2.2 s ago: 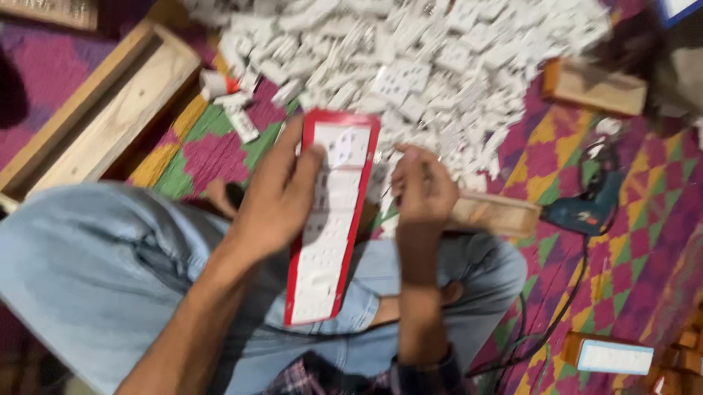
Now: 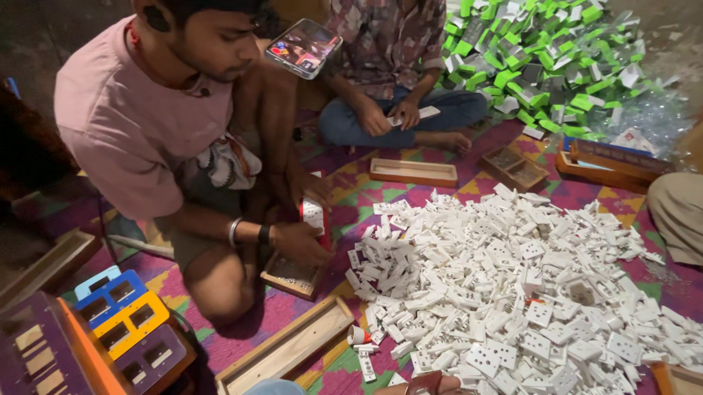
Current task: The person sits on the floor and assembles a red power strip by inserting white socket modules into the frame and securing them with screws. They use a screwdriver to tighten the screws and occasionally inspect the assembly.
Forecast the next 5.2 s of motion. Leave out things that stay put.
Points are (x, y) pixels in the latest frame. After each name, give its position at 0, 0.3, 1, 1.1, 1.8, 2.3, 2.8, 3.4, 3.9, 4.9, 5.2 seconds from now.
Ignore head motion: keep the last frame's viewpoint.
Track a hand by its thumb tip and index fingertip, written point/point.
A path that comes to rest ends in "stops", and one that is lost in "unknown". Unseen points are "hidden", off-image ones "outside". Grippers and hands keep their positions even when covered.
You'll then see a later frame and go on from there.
red power strip panel with white sockets: (423, 386) (428, 394) outside outside outside outside outside outside outside stops
left hand: (437, 375)/(457, 374) (436, 382)/(452, 377) outside/(441, 385) (416, 392)/(438, 394) (413, 389)/(449, 384) (422, 389)/(461, 387) (420, 378)/(460, 378) (419, 371)/(459, 375) (420, 388)/(459, 387) (423, 391)/outside (426, 390)/outside

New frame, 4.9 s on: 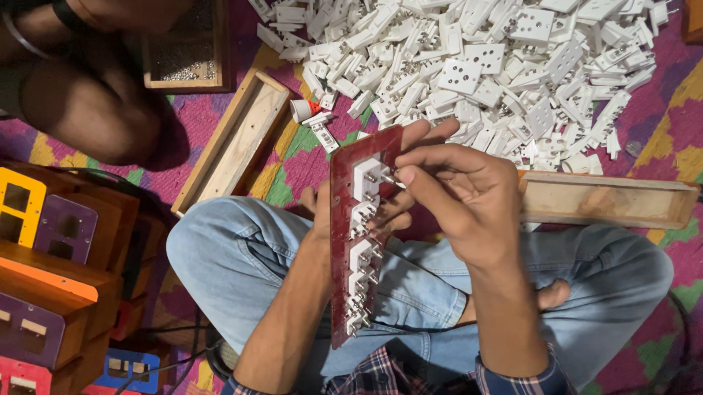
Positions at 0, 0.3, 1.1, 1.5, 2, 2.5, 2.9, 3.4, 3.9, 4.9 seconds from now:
red power strip panel with white sockets: (361, 235) (363, 234) (354, 231) (359, 228) (340, 213) (388, 196) (388, 196) (390, 193) (396, 199) (344, 219)
left hand: (366, 160)/(419, 147) (368, 158)/(421, 145) (355, 140)/(413, 115) (358, 142)/(411, 121) (298, 122)/(323, 121) (382, 133)/(374, 98) (387, 140)/(373, 98) (388, 137)/(371, 98) (397, 143)/(381, 104) (321, 137)/(345, 108)
right hand: (410, 175)/(406, 158) (408, 174)/(401, 159) (384, 184)/(388, 167) (389, 178)/(391, 158) (381, 189)/(376, 180) (357, 200)/(360, 182) (373, 187)/(382, 166) (447, 124)/(448, 108) (422, 136)/(429, 125) (399, 211)/(404, 205)

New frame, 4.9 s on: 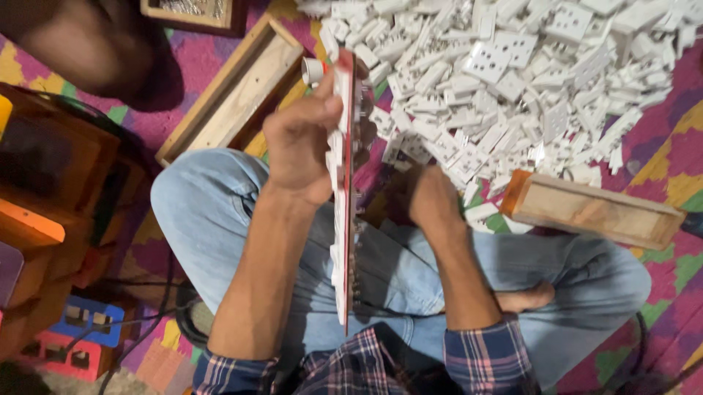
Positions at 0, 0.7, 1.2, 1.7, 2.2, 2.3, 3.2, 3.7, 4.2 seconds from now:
red power strip panel with white sockets: (344, 192) (374, 222) (387, 227) (407, 164) (411, 148) (408, 161) (382, 223) (388, 227) (387, 226)
left hand: (334, 99)/(363, 73) (390, 130)/(432, 107) (418, 140)/(451, 120) (412, 123)/(438, 110) (415, 117)/(441, 106) (416, 121)/(448, 99) (420, 120)/(453, 102) (427, 135)/(464, 108) (431, 132)/(466, 104)
right hand: (391, 196)/(397, 190) (451, 166)/(467, 152) (480, 155)/(467, 153) (447, 145)/(459, 127) (443, 139)/(465, 106) (446, 139)/(476, 111) (450, 141)/(482, 103) (460, 141)/(503, 117) (497, 187)/(525, 134)

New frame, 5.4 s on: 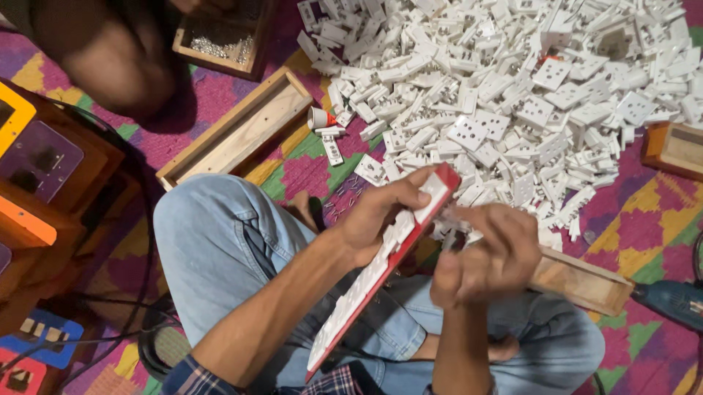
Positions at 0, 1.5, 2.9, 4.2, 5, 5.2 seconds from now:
red power strip panel with white sockets: (381, 271) (375, 250) (385, 240) (310, 225) (363, 237) (363, 239)
left hand: (419, 195)/(447, 177) (389, 230)/(408, 156) (401, 222)/(402, 184) (311, 168)/(334, 119) (386, 204)/(384, 156) (389, 208)/(380, 152)
right hand: (453, 257)/(491, 220) (418, 202)/(423, 184) (366, 208)/(359, 179) (338, 216)/(337, 204) (375, 206)/(379, 189) (428, 192)/(428, 177)

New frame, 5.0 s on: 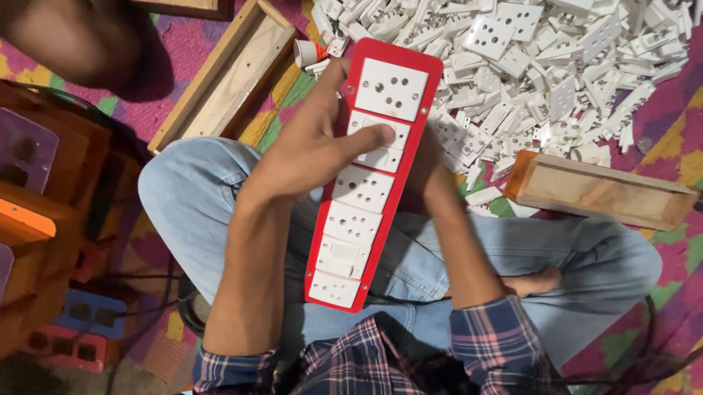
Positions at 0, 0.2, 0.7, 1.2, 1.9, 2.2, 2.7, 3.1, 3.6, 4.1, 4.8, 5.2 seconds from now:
red power strip panel with white sockets: (369, 178) (370, 180) (363, 179) (359, 180) (356, 183) (353, 180) (353, 181) (357, 183) (365, 179) (380, 178) (388, 186) (391, 187)
left hand: (391, 135)/(381, 75) (396, 139)/(377, 71) (386, 132)/(368, 77) (377, 129)/(354, 81) (362, 128)/(332, 85) (360, 127)/(335, 78) (362, 125)/(334, 71) (362, 129)/(335, 81) (376, 129)/(350, 84) (391, 137)/(372, 80) (401, 151)/(389, 87) (404, 154)/(391, 87)
right hand: (384, 141)/(387, 122) (443, 114)/(441, 95) (404, 137)/(409, 127) (387, 145)/(389, 130) (376, 146)/(376, 128) (375, 146)/(377, 127) (377, 141)/(378, 125) (376, 144)/(377, 124) (392, 135)/(396, 120) (409, 127)/(418, 126) (420, 138)/(430, 148) (426, 143)/(431, 148)

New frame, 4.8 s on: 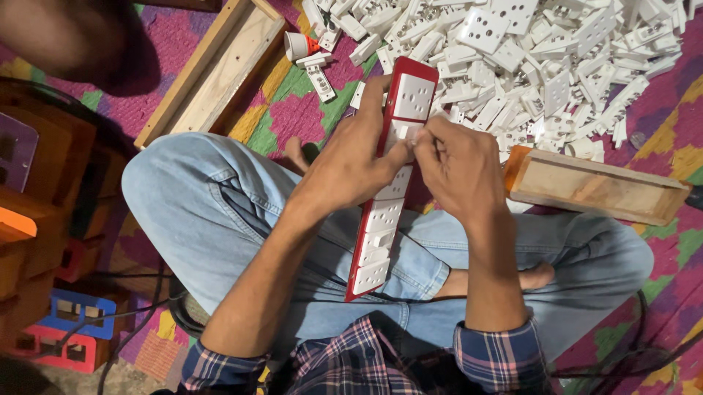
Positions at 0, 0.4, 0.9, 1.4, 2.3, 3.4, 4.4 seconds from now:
red power strip panel with white sockets: (390, 181) (393, 182) (393, 182) (394, 180) (376, 172) (374, 171) (356, 175)
left hand: (403, 146)/(390, 79) (406, 148)/(392, 79) (408, 148)/(394, 81) (410, 148)/(394, 77) (383, 126)/(358, 79) (385, 118)/(351, 75) (360, 105)/(396, 49)
right hand: (422, 132)/(431, 142) (428, 137)/(432, 143) (428, 140)/(432, 147) (428, 134)/(435, 145) (404, 131)/(406, 126) (396, 137)/(397, 129) (386, 174)/(393, 176)

